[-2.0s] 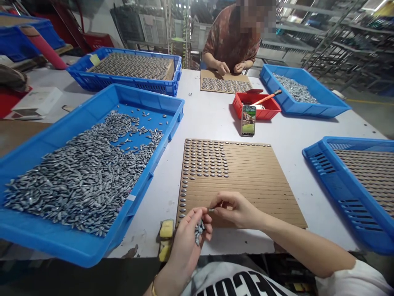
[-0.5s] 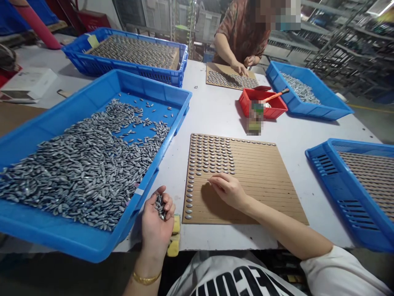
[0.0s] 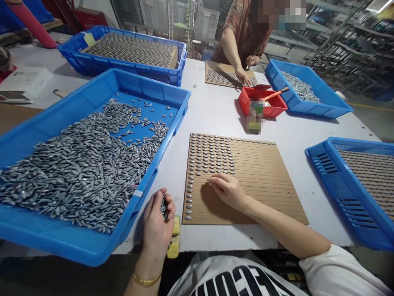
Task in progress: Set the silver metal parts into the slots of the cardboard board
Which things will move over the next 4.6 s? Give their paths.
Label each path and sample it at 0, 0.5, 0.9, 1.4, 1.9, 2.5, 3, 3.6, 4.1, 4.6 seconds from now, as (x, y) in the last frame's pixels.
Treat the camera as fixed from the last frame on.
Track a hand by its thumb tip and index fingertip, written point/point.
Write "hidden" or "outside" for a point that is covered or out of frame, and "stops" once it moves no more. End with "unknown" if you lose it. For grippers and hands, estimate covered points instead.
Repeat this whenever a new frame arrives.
left hand: (165, 192)/(165, 191) (170, 193)/(170, 188) (171, 193)/(168, 193) stops

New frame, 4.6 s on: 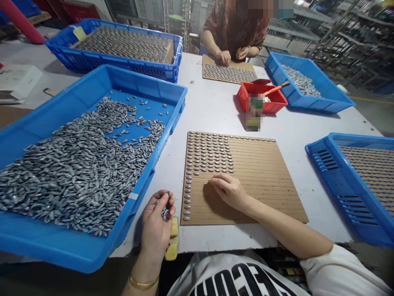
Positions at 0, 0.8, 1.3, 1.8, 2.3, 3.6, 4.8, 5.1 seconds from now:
handful of silver metal parts: (164, 212) (165, 212) (165, 212) (165, 212) (165, 212) (166, 213) (169, 213) (182, 205)
silver oval metal part: hidden hidden hidden hidden hidden hidden (178, 193) (196, 192)
left hand: (171, 196)/(167, 194) (171, 196)/(167, 194) (172, 195)/(167, 194) (171, 195)/(167, 194) (171, 196)/(167, 194) (171, 196)/(167, 194) (177, 197)/(176, 194) (195, 196)/(192, 194)
right hand: (216, 184)/(210, 183) (216, 183)/(210, 184) (217, 183)/(210, 184) (217, 183)/(210, 184) (216, 184)/(210, 183) (215, 182)/(209, 182) (211, 178)/(202, 178) (208, 195)/(199, 191)

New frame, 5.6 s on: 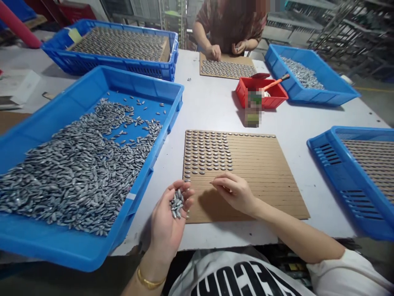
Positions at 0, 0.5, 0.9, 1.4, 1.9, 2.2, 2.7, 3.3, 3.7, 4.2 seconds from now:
handful of silver metal parts: (177, 204) (188, 212) (197, 215) (203, 218) (205, 216) (204, 214) (203, 210) (209, 215) (209, 213) (200, 208)
silver oval metal part: hidden hidden hidden hidden (214, 203) (214, 201) (212, 197) (217, 195) (215, 193) hidden
left hand: (179, 192)/(183, 185) (193, 197)/(192, 192) (206, 205)/(203, 199) (210, 203)/(211, 201) (213, 204)/(214, 201) (214, 203)/(213, 199) (214, 199)/(210, 200) (215, 196)/(213, 203) (217, 198)/(215, 202) (200, 189)/(200, 191)
right hand: (218, 185)/(213, 186) (221, 178)/(215, 178) (220, 176)/(214, 177) (219, 176)/(213, 177) (216, 176)/(209, 176) (217, 176)/(209, 175) (218, 200)/(214, 201) (223, 197)/(219, 195) (224, 198)/(214, 197) (229, 178)/(224, 179)

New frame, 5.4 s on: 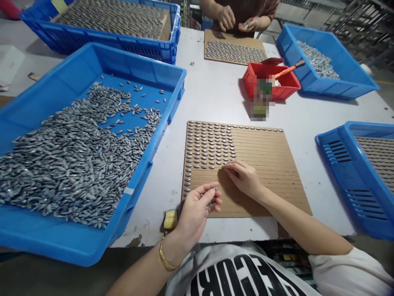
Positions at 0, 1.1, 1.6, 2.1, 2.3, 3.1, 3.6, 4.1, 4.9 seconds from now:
handful of silver metal parts: (209, 203) (205, 198) (204, 194) (207, 195) (207, 198) (211, 202) (211, 196) (211, 196) (208, 192)
silver oval metal part: (216, 189) (219, 190) (217, 189) (220, 189) (221, 189) hidden hidden hidden (226, 167)
left hand: (216, 190)/(217, 185) (219, 192)/(218, 189) (219, 190)/(213, 187) (221, 190)/(218, 190) (221, 190)/(219, 192) (222, 187)/(223, 189) (228, 193)/(225, 190) (227, 193)/(225, 190) (224, 190)/(218, 189)
right hand: (229, 169)/(224, 170) (223, 169)/(217, 170) (222, 194)/(218, 194) (224, 191)/(222, 192) (228, 193)/(221, 194) (241, 169)/(235, 170) (231, 169)/(226, 170) (231, 169)/(226, 170) (229, 194)/(223, 193)

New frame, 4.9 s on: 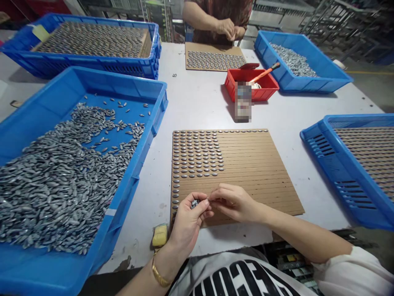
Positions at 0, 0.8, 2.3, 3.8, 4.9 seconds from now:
handful of silver metal parts: (195, 204) (196, 210) (198, 206) (161, 219) (166, 232)
silver oval metal part: (208, 200) (222, 178) hidden (222, 175) (222, 175)
silver oval metal part: hidden hidden hidden (191, 191) (184, 183)
left hand: (210, 201)/(205, 199) (200, 197)/(202, 191) (211, 200)/(212, 198) (160, 205)/(166, 197) (172, 211)/(175, 203)
right hand: (216, 204)/(210, 203) (228, 181)/(224, 181) (226, 175)/(221, 177) (199, 194)/(191, 195) (192, 185)/(186, 187)

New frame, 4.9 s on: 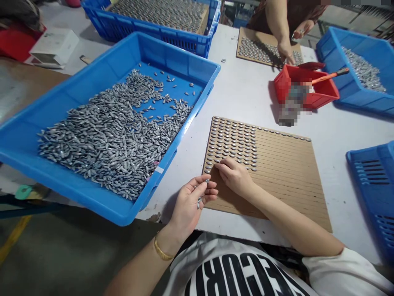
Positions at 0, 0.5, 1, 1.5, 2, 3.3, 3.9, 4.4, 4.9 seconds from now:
handful of silver metal parts: (199, 199) (201, 190) (203, 192) (205, 198) (209, 194) (221, 198) (225, 198) (218, 198) (225, 204)
silver oval metal part: (207, 181) (217, 183) (227, 171) (222, 166) stops
silver oval metal part: hidden hidden hidden hidden (225, 190) (231, 167) stops
silver oval metal part: hidden hidden hidden hidden hidden hidden (245, 188) (250, 173) (242, 169)
left hand: (209, 183)/(209, 178) (216, 184)/(213, 184) (207, 182)/(210, 175) (216, 185)/(212, 183) (223, 186)/(219, 191) (222, 183)/(224, 180) (224, 182)/(228, 179) (221, 188)/(221, 178) (233, 192)/(231, 188)
right hand: (222, 168)/(215, 169) (222, 186)/(216, 185) (234, 176)/(227, 175) (229, 171)/(222, 168) (234, 193)/(228, 189) (237, 172)/(231, 171) (249, 192)/(245, 189) (258, 177)/(251, 175) (250, 173)/(243, 173)

